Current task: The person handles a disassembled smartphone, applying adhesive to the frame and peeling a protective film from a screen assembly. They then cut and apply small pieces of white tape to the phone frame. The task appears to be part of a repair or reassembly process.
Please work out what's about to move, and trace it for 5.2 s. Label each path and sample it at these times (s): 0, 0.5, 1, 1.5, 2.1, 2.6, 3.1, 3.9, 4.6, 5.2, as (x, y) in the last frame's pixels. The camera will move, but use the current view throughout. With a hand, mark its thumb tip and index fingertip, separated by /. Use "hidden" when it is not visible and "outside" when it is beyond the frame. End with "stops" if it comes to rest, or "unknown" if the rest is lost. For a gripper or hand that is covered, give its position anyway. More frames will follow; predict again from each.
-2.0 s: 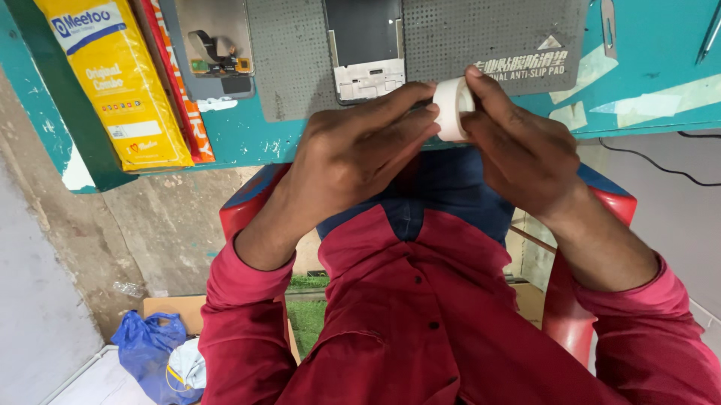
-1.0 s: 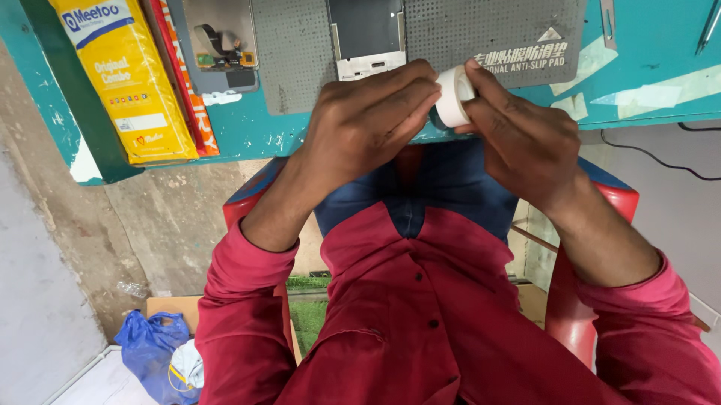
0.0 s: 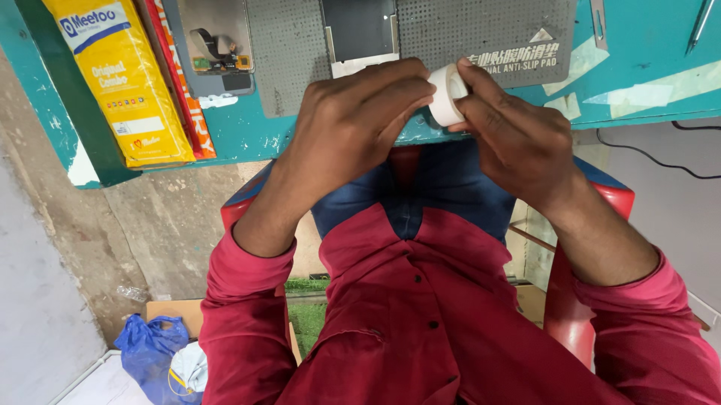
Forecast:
white tape roll: (448, 94) (441, 108) (459, 112) (471, 109) (475, 103) (479, 104) (421, 139) (453, 107) (467, 110) (470, 113)
left hand: (424, 104)/(422, 86) (422, 94)/(413, 85) (420, 126)/(420, 104) (407, 127)/(403, 117) (390, 149)/(404, 131) (388, 152)/(402, 139) (397, 150)/(392, 140) (449, 130)/(448, 107) (458, 152)/(453, 106) (471, 156)/(458, 93)
right hand: (448, 109)/(457, 93) (456, 115)/(459, 107) (470, 109)/(475, 103) (469, 111)/(488, 106) (473, 111)/(487, 104) (470, 110)/(484, 102) (450, 143)/(446, 137) (449, 140)/(460, 124) (467, 147)/(472, 116) (484, 141)/(460, 131)

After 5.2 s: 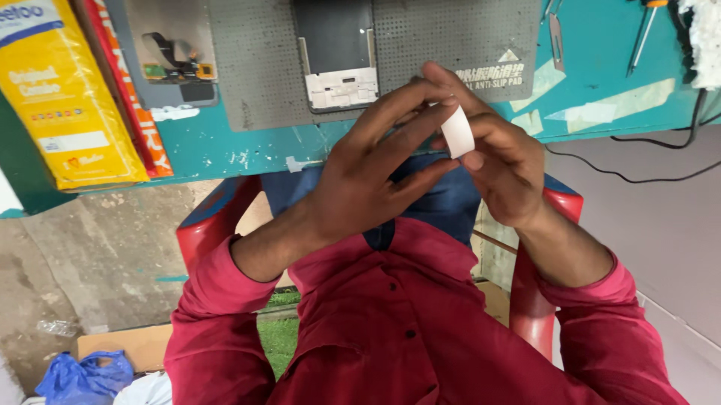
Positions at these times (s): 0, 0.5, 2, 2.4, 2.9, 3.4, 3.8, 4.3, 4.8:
white tape roll: (455, 129) (460, 136) (443, 128) (440, 127) (444, 126) stops
left hand: (454, 169)/(449, 110) (457, 166)/(459, 115) (420, 145)/(426, 118) (417, 133)/(421, 108) (421, 140)/(424, 117) (419, 137)/(422, 117) (415, 133)/(423, 109) (423, 138)/(425, 113) (418, 130)/(412, 126)
right hand: (467, 155)/(443, 145) (478, 154)/(440, 155) (446, 145)/(445, 131) (442, 142)/(440, 127) (447, 139)/(444, 129) (442, 143)/(441, 127) (447, 142)/(443, 126) (444, 139)/(445, 123) (435, 144)/(438, 124)

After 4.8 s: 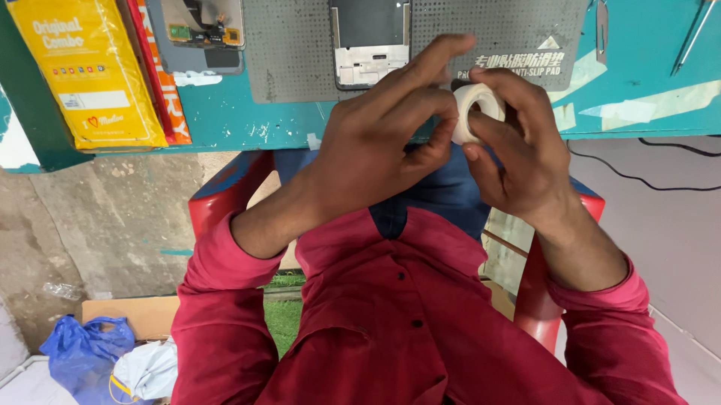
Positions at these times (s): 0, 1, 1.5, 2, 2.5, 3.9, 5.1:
white tape roll: (477, 114) (474, 121) (473, 127) (475, 138) (477, 147) (477, 131) (523, 136)
left hand: (449, 118)/(444, 111) (451, 124)/(445, 118) (441, 127)/(438, 123) (438, 125)/(436, 122) (431, 124)/(430, 122) (412, 132)/(415, 127) (392, 99)/(408, 119)
right hand: (462, 135)/(468, 114) (477, 154)/(474, 122) (482, 159)/(477, 131) (487, 170)/(482, 136) (496, 179)/(486, 151) (480, 160)/(484, 135) (518, 121)/(511, 119)

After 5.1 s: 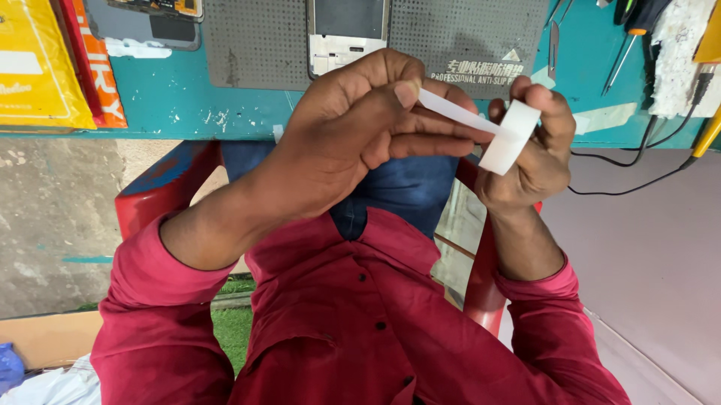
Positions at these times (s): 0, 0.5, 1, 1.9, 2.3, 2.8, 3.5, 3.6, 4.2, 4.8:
white tape roll: (510, 137) (551, 139) (489, 141) (476, 151) (472, 133) (474, 115) (471, 122) (471, 123) (498, 150) (521, 122)
strip of white tape: (456, 111) (512, 144) hidden hidden hidden (440, 109) (447, 121) (447, 122) (454, 133) (461, 121)
left hand: (404, 86)/(418, 109) (378, 69)/(390, 69) (454, 159)/(471, 144) (442, 133)/(451, 126) (438, 111)/(449, 109) (446, 146)/(458, 96) (448, 127)/(435, 117) (450, 126)/(433, 117) (441, 142)/(419, 139) (440, 126)/(462, 114)
right hand: (492, 126)/(487, 123) (530, 128)/(528, 123) (473, 139)/(472, 135) (479, 135)/(479, 147) (470, 142)/(480, 118) (439, 141)/(473, 108) (436, 143)/(467, 118) (437, 146)/(469, 118) (530, 168)/(496, 153) (533, 143)/(527, 111)

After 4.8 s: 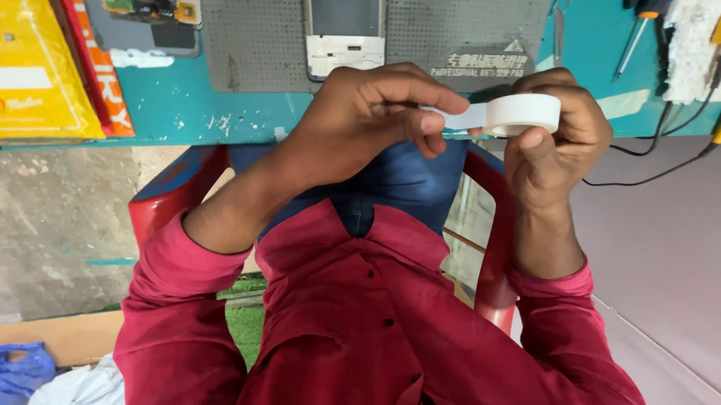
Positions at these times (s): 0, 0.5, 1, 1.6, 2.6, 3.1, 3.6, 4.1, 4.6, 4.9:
white tape roll: (523, 115) (556, 121) (560, 111) (549, 98) (513, 31) (504, 47) (504, 47) (504, 47) (520, 48) (523, 45)
metal scalpel blade: (559, 37) (559, 37) (559, 37) (559, 37) (559, 37) (559, 37) (575, 50) (542, 113) (547, 123) (474, 118)
strip of white tape: (460, 116) (492, 118) (494, 125) (480, 110) (462, 77) (456, 81) (454, 83) (454, 85) (452, 92) (458, 84)
left hand: (438, 121)/(461, 108) (453, 132)/(470, 106) (449, 134)/(468, 117) (446, 124)/(452, 105) (436, 117)/(444, 109) (432, 116)/(440, 99) (430, 118)/(438, 98) (433, 122)/(440, 98) (434, 123)/(437, 98) (419, 122)/(431, 96)
right hand: (537, 136)/(531, 103) (541, 126)/(570, 97) (565, 120)/(601, 92) (562, 125)/(583, 74) (569, 38)/(563, 54) (578, 87)/(599, 68) (571, 76)/(584, 71) (549, 135)/(564, 129) (556, 134)/(563, 128) (495, 124)/(497, 114)

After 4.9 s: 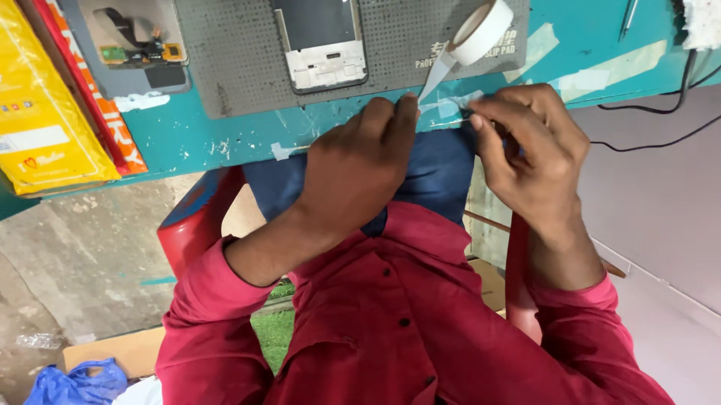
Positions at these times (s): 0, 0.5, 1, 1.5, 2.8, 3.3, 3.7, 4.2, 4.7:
white tape roll: (481, 32) (457, 36) (457, 36) (457, 36) (457, 36) (457, 36) (457, 36) (453, 41) (425, 101)
metal scalpel blade: (462, 107) (443, 67) (432, 72) (428, 76) (480, 81) (477, 74) (490, 91) (531, 80) (523, 87)
strip of white tape: (434, 78) (405, 96) (423, 86) (424, 82) (425, 91) (396, 97) (267, 197) hidden hidden
left hand: (401, 123)/(407, 96) (414, 119)/(421, 71) (421, 121)/(399, 97) (396, 127)/(392, 106) (401, 117)/(395, 103) (402, 126)/(388, 121) (245, 215)/(268, 193) (362, 56)/(400, 15) (375, 123)/(392, 97)
right hand: (483, 111)/(481, 102) (475, 103)/(455, 75) (460, 109)/(440, 75) (460, 112)/(433, 72) (475, 86)/(493, 91) (478, 84)/(492, 84) (489, 91)/(502, 87) (522, 93)/(530, 88) (515, 90)/(522, 90)

